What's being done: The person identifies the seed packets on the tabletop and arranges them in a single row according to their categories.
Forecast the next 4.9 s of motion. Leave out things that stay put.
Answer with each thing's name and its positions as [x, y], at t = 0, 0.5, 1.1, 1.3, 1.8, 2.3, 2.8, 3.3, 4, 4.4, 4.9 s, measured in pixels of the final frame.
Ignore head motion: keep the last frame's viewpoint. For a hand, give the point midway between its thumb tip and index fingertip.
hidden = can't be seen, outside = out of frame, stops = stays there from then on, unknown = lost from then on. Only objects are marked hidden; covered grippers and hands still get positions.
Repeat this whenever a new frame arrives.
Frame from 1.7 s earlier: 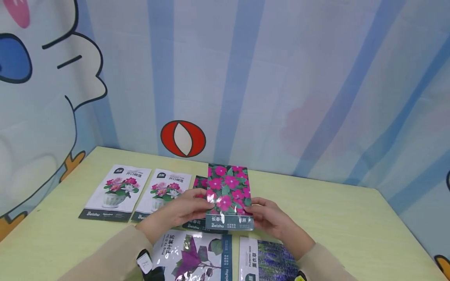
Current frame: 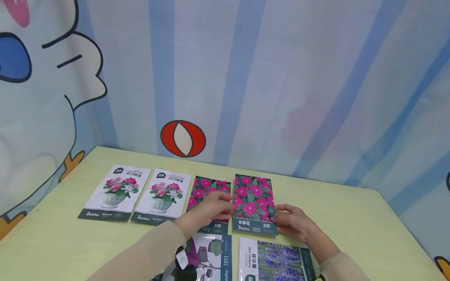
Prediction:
purple perilla seed packet: [197, 261] [197, 261] [197, 261] [197, 261] [197, 261] [197, 261] [197, 261] [189, 260] [188, 258] [199, 262] [206, 272]
left hand: [232, 197] [231, 197] [210, 193] [194, 195] [158, 216] [154, 226] [156, 230] [159, 233] [171, 229] [187, 227] [203, 227]
right hand: [268, 207] [268, 210] [271, 211] [270, 214] [260, 221] [247, 228] [236, 232] [231, 233] [230, 238] [222, 250] [212, 254]

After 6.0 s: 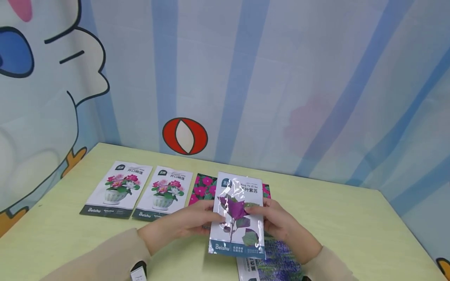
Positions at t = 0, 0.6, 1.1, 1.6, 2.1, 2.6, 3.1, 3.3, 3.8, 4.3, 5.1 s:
purple perilla seed packet: [238, 214] [262, 197] [278, 198] [290, 203] [297, 207] stops
left hand: [226, 208] [244, 205] [259, 204] [269, 205] [274, 207] [274, 209] [273, 208] [265, 207] [235, 215] [220, 235] [234, 245]
right hand: [243, 199] [265, 186] [285, 184] [295, 189] [301, 195] [302, 197] [306, 200] [309, 205] [320, 228] [317, 245] [303, 250]

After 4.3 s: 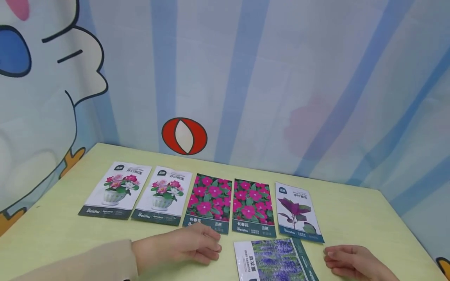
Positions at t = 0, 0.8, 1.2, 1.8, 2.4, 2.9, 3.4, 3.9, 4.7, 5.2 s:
lavender seed packet: [276, 263] [274, 263] [269, 262] [264, 257] [262, 265] [265, 268] [278, 246] [288, 231] [294, 221] [304, 208]
left hand: [220, 236] [234, 246] [233, 245] [241, 232] [244, 231] [250, 232] [249, 219] [262, 233] [271, 226] [282, 211]
right hand: [317, 245] [303, 250] [299, 251] unknown

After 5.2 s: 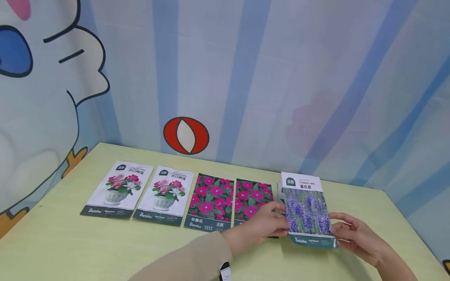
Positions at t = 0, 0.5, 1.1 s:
lavender seed packet: [307, 209] [322, 205] hidden
left hand: [284, 212] [298, 209] unknown
right hand: [323, 216] [336, 209] unknown

